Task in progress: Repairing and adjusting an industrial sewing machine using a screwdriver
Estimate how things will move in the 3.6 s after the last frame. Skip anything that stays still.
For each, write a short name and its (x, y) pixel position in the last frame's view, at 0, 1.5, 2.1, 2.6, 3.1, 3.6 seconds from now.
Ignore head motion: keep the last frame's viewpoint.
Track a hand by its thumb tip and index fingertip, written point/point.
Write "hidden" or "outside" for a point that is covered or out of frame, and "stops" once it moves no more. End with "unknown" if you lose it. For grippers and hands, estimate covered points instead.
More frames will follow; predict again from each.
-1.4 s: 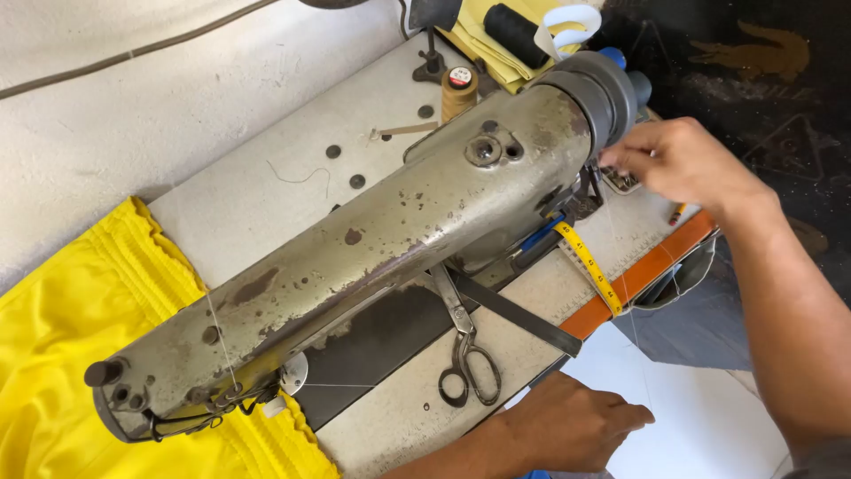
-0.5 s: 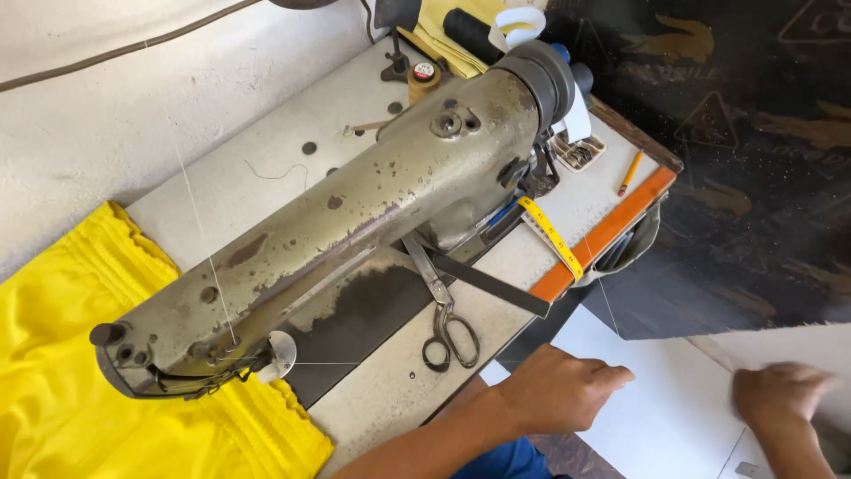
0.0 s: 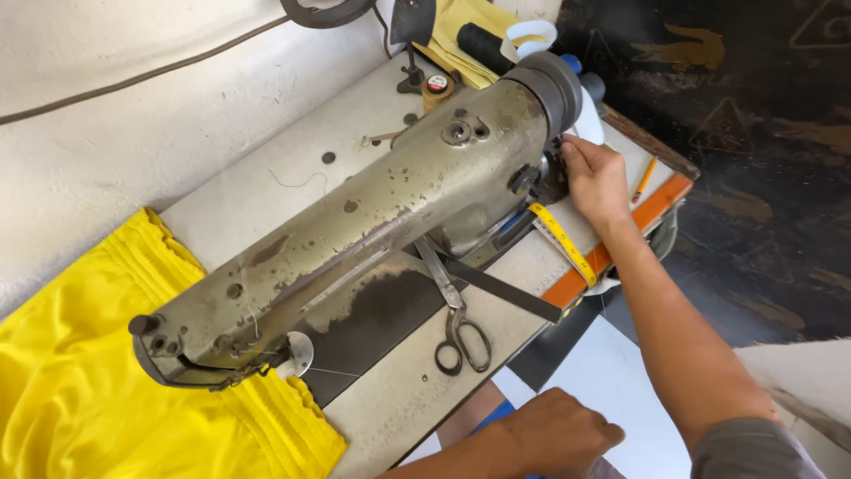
white thread strand: (602, 306) (606, 315) (611, 322) (614, 327) (603, 325) (595, 326)
left hand: (586, 442)/(597, 436) (587, 453)/(595, 418) outside/(621, 435) (621, 475)/(619, 462) (606, 469)/(597, 462) (590, 469)/(582, 458)

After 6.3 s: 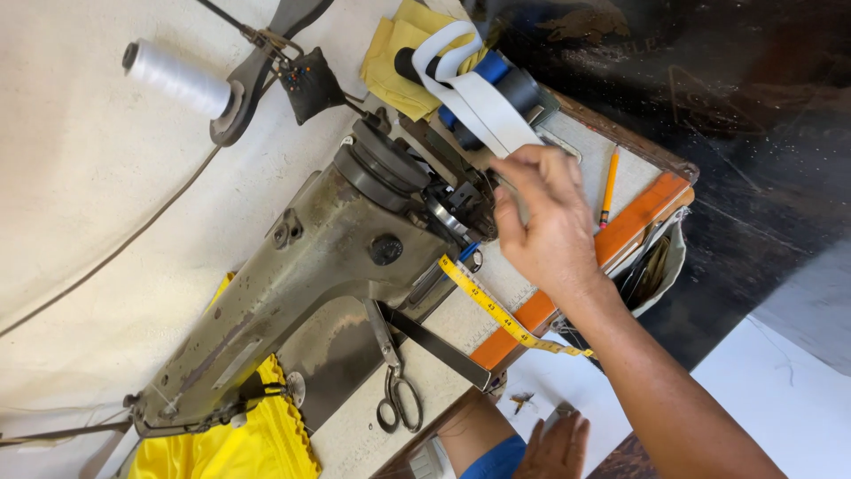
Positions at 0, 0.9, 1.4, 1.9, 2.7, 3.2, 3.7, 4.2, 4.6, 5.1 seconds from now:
red and yellow screwdriver: hidden hidden hidden hidden outside outside outside outside (548, 478) (533, 229)
yellow shorts: (239, 446) (239, 446) (239, 449) (229, 467) (233, 452) stops
left hand: (588, 465)/(584, 424) outside outside outside outside outside outside outside outside (493, 233)/(506, 207)

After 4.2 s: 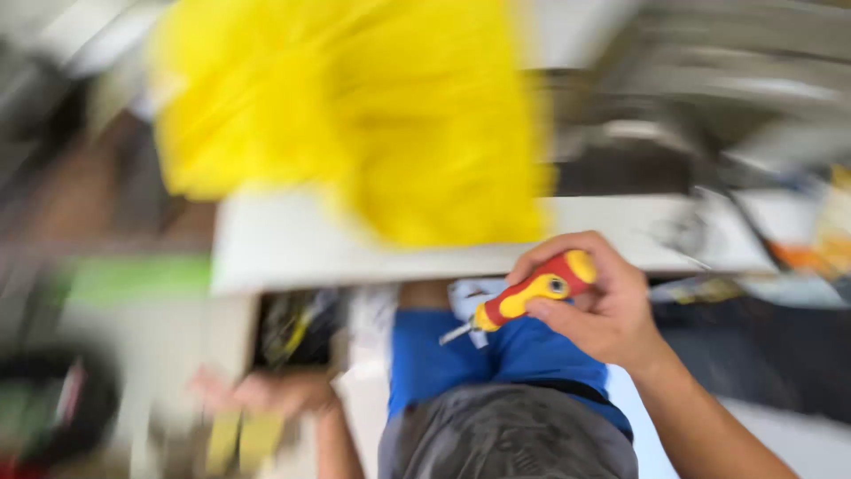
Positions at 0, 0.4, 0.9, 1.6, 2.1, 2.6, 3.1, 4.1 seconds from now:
red and yellow screwdriver: (529, 293) outside outside outside outside outside outside outside
left hand: (214, 347)/(220, 400) (790, 270)/(829, 282) outside outside outside outside outside outside
right hand: (542, 304)/(553, 261) outside outside outside outside outside outside outside

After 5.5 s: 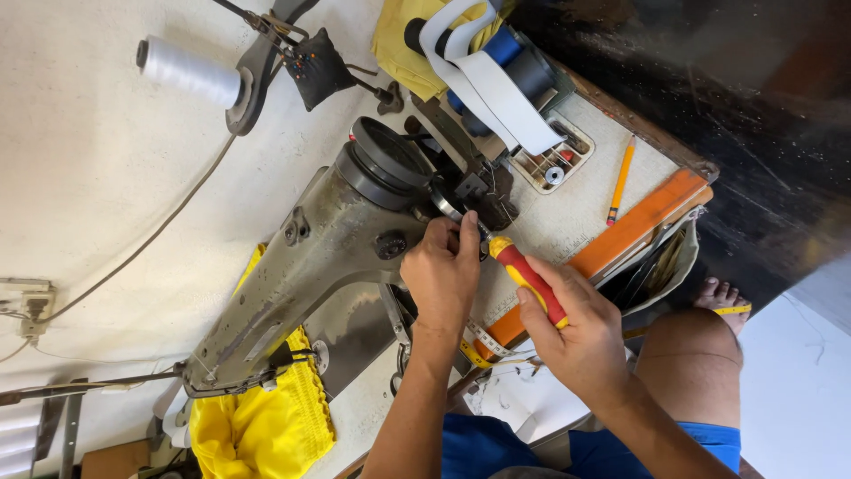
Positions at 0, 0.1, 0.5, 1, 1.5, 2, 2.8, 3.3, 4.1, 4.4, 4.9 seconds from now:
red and yellow screwdriver: (521, 271) (518, 271) (513, 272) (510, 270) (507, 266) (510, 262) (516, 258) (514, 258) (500, 256) (500, 255) (506, 265)
right hand: (521, 293)/(530, 259) (522, 292)/(530, 258) (522, 288)/(528, 258) (526, 290)/(514, 255) (524, 282)/(526, 254) (529, 278)/(525, 255) (534, 279)/(528, 250) (531, 279)/(528, 252) (516, 280)/(512, 254) (502, 277)/(514, 238) (524, 274)/(518, 253)

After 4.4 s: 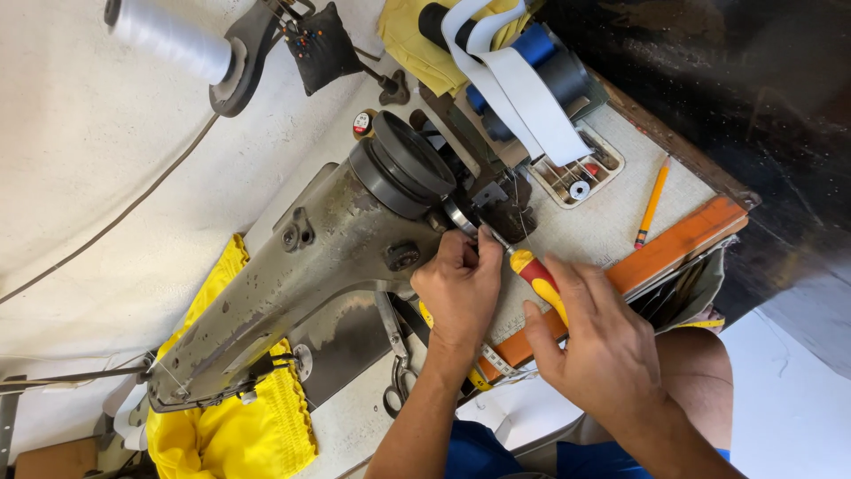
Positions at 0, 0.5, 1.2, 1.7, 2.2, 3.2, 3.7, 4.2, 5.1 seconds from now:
red and yellow screwdriver: (537, 278) (546, 291) (612, 252) stops
white thread strand: hidden hidden (481, 226) (493, 233) (504, 227) (500, 271) (519, 245) hidden hidden
left hand: (480, 227)/(471, 262) (480, 232)/(471, 254) (481, 231)/(471, 249) (477, 231)/(471, 250) (475, 233)/(467, 248) (475, 233)/(466, 246) (474, 235)/(466, 245) (414, 311)/(422, 302) (481, 231)/(464, 240)
right hand: (529, 298)/(546, 257) (555, 296)/(553, 275) (471, 210)/(476, 217) (500, 221)/(507, 225) (518, 235)/(514, 236) (516, 267)/(543, 321) (535, 250)/(525, 280) (469, 286)/(480, 291) (501, 244)/(499, 232)

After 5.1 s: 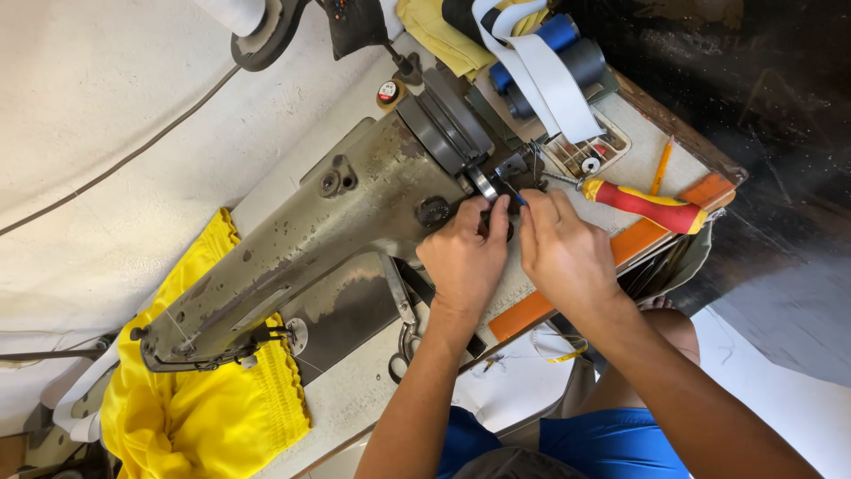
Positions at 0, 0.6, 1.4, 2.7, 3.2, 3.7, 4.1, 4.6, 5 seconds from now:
blue seam ripper: (519, 198) (513, 197) (510, 191) (542, 166) (532, 203) (793, 380) (511, 205) (592, 193) hidden
right hand: (526, 209)/(524, 197) (521, 206)/(517, 195) (520, 198)/(509, 191) (529, 168)/(527, 142) (537, 202)/(530, 199) (755, 352)/(763, 372) (516, 196)/(509, 192) (568, 175)/(568, 171) unknown

